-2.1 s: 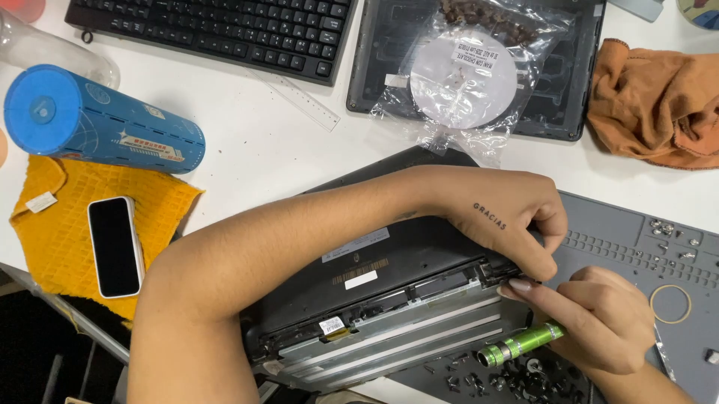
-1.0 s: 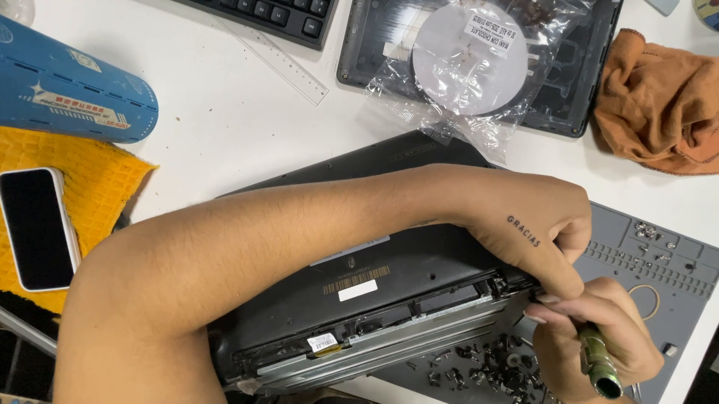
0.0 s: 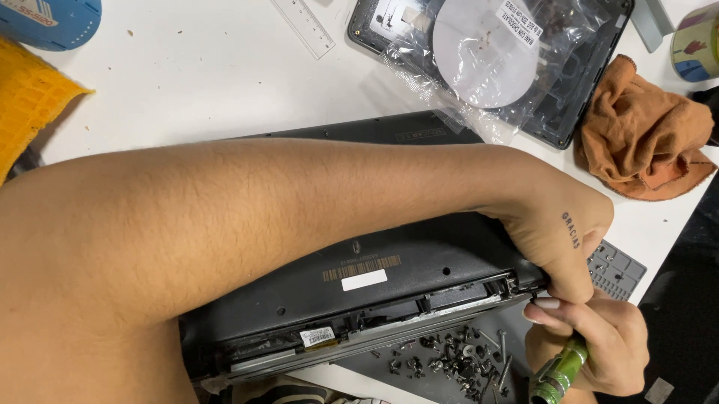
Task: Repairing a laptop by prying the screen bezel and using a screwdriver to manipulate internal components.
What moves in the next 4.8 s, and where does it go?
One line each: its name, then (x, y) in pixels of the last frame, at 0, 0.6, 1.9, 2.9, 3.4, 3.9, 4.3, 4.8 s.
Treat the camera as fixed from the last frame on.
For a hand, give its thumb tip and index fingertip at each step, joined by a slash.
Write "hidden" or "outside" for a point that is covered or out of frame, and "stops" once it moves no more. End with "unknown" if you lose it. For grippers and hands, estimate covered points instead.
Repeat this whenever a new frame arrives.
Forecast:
green precision screwdriver: (567, 361) (548, 366) (548, 364) (602, 340) (611, 374) (575, 385) (568, 381) (581, 387)
left hand: (551, 297)/(543, 250) (556, 288)/(547, 249) (555, 290)/(558, 242) (564, 299)/(548, 257) (549, 285)/(559, 232) (557, 294)/(550, 249) (558, 292)/(558, 241) (561, 297)/(554, 244)
right hand: (540, 293)/(544, 302) (541, 294)/(546, 302) (545, 296)/(547, 301) (549, 314)/(585, 308) outside/(633, 365) (545, 358)/(582, 359) (532, 350)/(578, 344) (572, 351)/(578, 373)

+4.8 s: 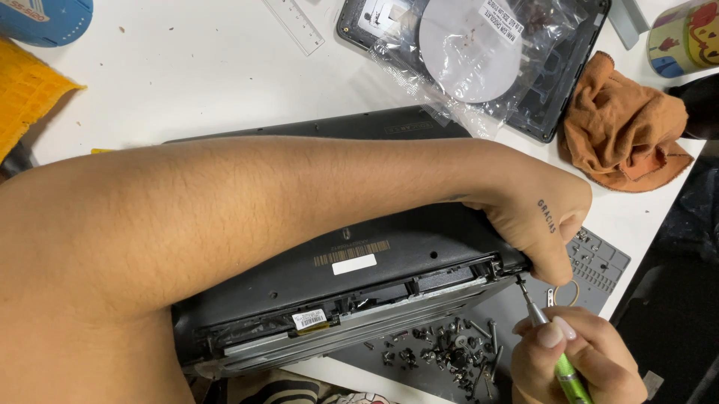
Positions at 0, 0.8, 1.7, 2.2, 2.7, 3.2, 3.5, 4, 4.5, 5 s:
black laptop with exposed screen back: (366, 274) (368, 274) (372, 276) (372, 276) (373, 272) (375, 271) (376, 271) (376, 272) (377, 271) (381, 268)
green precision screwdriver: (558, 359) (562, 364) (558, 353) (558, 345) (561, 336) (555, 324) (557, 323) (556, 321) (548, 327) (552, 320)
small black screw: (520, 281) (518, 278) (525, 282) (527, 282) (526, 273) (525, 268) (524, 267) (522, 268) (518, 275) (520, 265)
left hand: (538, 274)/(530, 222) (532, 269)/(522, 235) (539, 267)/(533, 225) (539, 270)/(529, 236) (537, 262)/(529, 234) (546, 257)/(534, 213) (544, 258)/(530, 219) (542, 256)/(533, 212) (544, 259)/(529, 214) (543, 249)/(535, 211)
right hand: (549, 325)/(557, 347) (541, 349)/(538, 378) (568, 336)/(561, 320) (566, 327)/(557, 316) (562, 319)/(554, 289) (547, 305)/(565, 281) (556, 313)/(565, 281) (556, 335)/(553, 287) (528, 318)/(573, 310) (542, 306)/(568, 291)

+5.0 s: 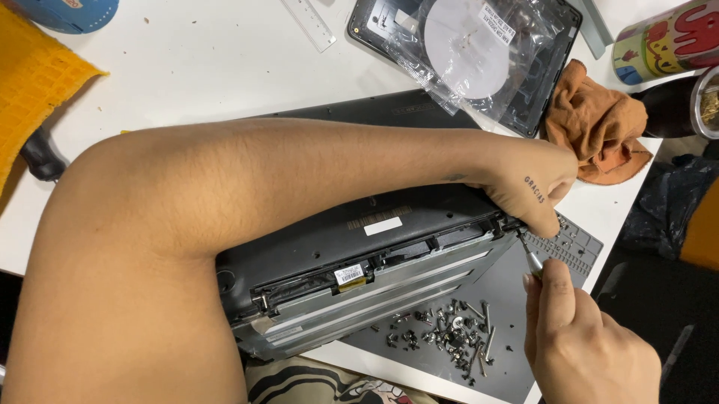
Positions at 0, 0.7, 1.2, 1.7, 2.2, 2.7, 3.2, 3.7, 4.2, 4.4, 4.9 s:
black laptop with exposed screen back: (393, 247) (389, 247) (388, 247) (386, 247) (385, 248) (383, 248) (396, 255) (442, 269) (464, 285) (473, 287) (481, 282)
green precision screwdriver: (545, 286) (545, 283) (547, 286) (546, 282) (544, 275) (555, 280) (576, 292) (589, 283) (606, 299) (580, 306) (588, 291)
left hand: (536, 224)/(530, 189) (533, 223)/(532, 184) (532, 223)/(528, 189) (526, 226)/(516, 209) (525, 224)/(518, 212) (529, 224)/(517, 214) (543, 229)/(528, 237) (552, 233)/(537, 234) (554, 232)/(536, 234) (561, 234)/(545, 233) (567, 235)/(552, 232)
right hand: (536, 275)/(558, 261) (533, 287)/(540, 256) (575, 286)/(546, 246) (526, 269)/(546, 240) (532, 284)/(523, 259) (523, 264)/(547, 261) (523, 247)/(529, 238) (536, 240)/(536, 250) (555, 251)/(540, 255) (528, 255)/(519, 258) (547, 270)/(551, 266)

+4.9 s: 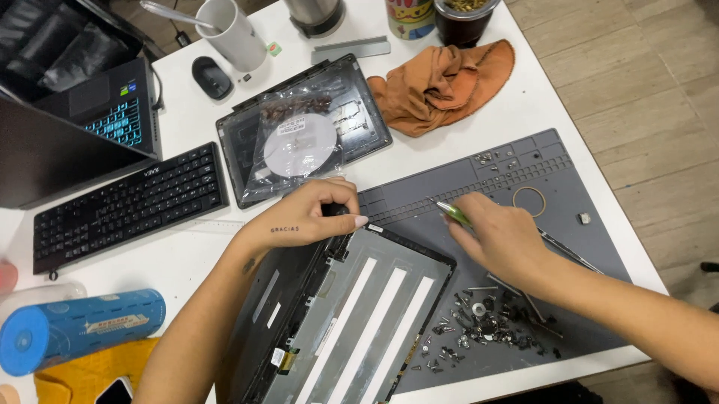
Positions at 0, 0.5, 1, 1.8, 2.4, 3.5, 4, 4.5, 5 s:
black laptop with exposed screen back: (312, 306) (309, 311) (313, 317) (290, 351) (270, 338) (336, 306) (328, 302) (329, 302) (314, 303)
green precision screwdriver: (463, 219) (483, 220) (480, 224) (473, 231) stops
small black screw: hidden hidden hidden hidden hidden hidden (569, 155) (554, 188) (487, 265)
left hand: (364, 222)/(353, 229) (363, 223)/(355, 231) (363, 228)/(354, 237) (346, 291)/(312, 292) (336, 280)/(325, 279) (400, 257)/(382, 249) (395, 259)/(376, 247) (395, 258)/(375, 247) (381, 244)/(363, 237)
right hand: (452, 220)/(457, 213) (479, 225)/(491, 222) (375, 266)/(373, 221) (335, 319)/(320, 286) (338, 302)/(327, 267) (424, 250)/(415, 226) (532, 153)/(535, 149) (554, 179)/(552, 192) (496, 264)/(493, 257)

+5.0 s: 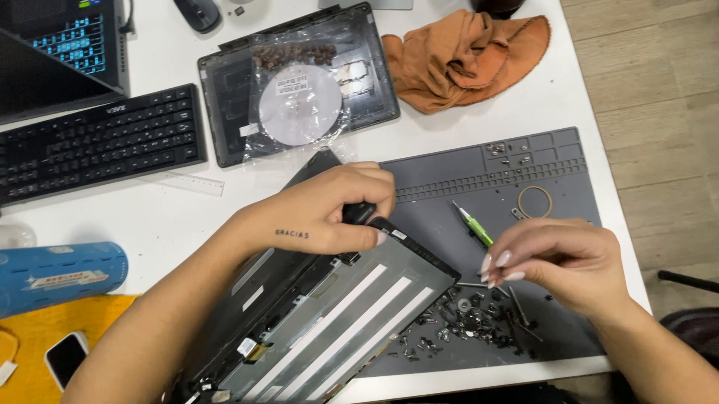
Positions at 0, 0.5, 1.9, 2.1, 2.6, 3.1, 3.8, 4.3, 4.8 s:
black laptop with exposed screen back: (298, 297) (289, 296) (291, 298) (283, 305) (295, 281) (281, 285) (277, 278) (276, 279) (279, 287)
small black screw: (494, 275) (441, 274) hidden hidden hidden hidden hidden hidden hidden
left hand: (383, 239)/(363, 227) (394, 224)/(370, 219) (369, 229)/(377, 199) (305, 250)/(317, 192) outside/(137, 381) (188, 383)/(166, 355) (184, 365)/(157, 344) (182, 370)/(156, 349) (195, 362)/(117, 377)
right hand: (505, 276)/(503, 267) (454, 276)/(444, 272) (419, 236)/(425, 235) (411, 232)/(416, 231) (408, 226)/(414, 222) (401, 213)/(409, 208) (394, 220)/(399, 217) (399, 225)/(404, 224) (398, 228)/(405, 227)

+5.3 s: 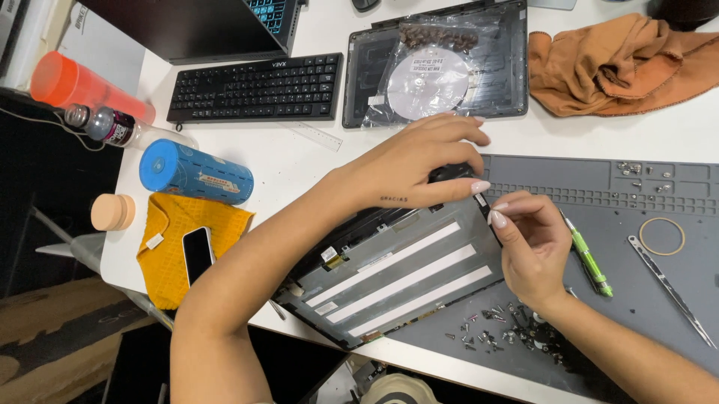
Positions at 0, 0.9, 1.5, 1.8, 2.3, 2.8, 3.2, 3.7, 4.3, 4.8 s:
black laptop with exposed screen back: (380, 233) (379, 221) (378, 216) (376, 213) (375, 215) (368, 217) (360, 223) (366, 230) (365, 231) (360, 224)
green precision screwdriver: (584, 254) (584, 254) (584, 254) (584, 254) (584, 254) (584, 254) (584, 254) hidden hidden (569, 242)
left hand: (482, 186)/(482, 175) (469, 187)/(464, 178) (468, 183)/(468, 181) (465, 180)/(462, 178) (464, 177)/(460, 181) (457, 171)/(451, 181) (451, 174)/(440, 180) (453, 181)/(450, 178) (447, 185)/(455, 181) (442, 182)/(434, 175)
right hand: (495, 212)/(502, 211) (499, 221)/(505, 219) (499, 212)/(507, 210) (494, 208)/(498, 205) (474, 207)/(479, 199) (455, 203)/(459, 194) (463, 200)/(468, 192) (467, 198)/(480, 191) (464, 198)/(482, 177) (558, 235)/(568, 232)

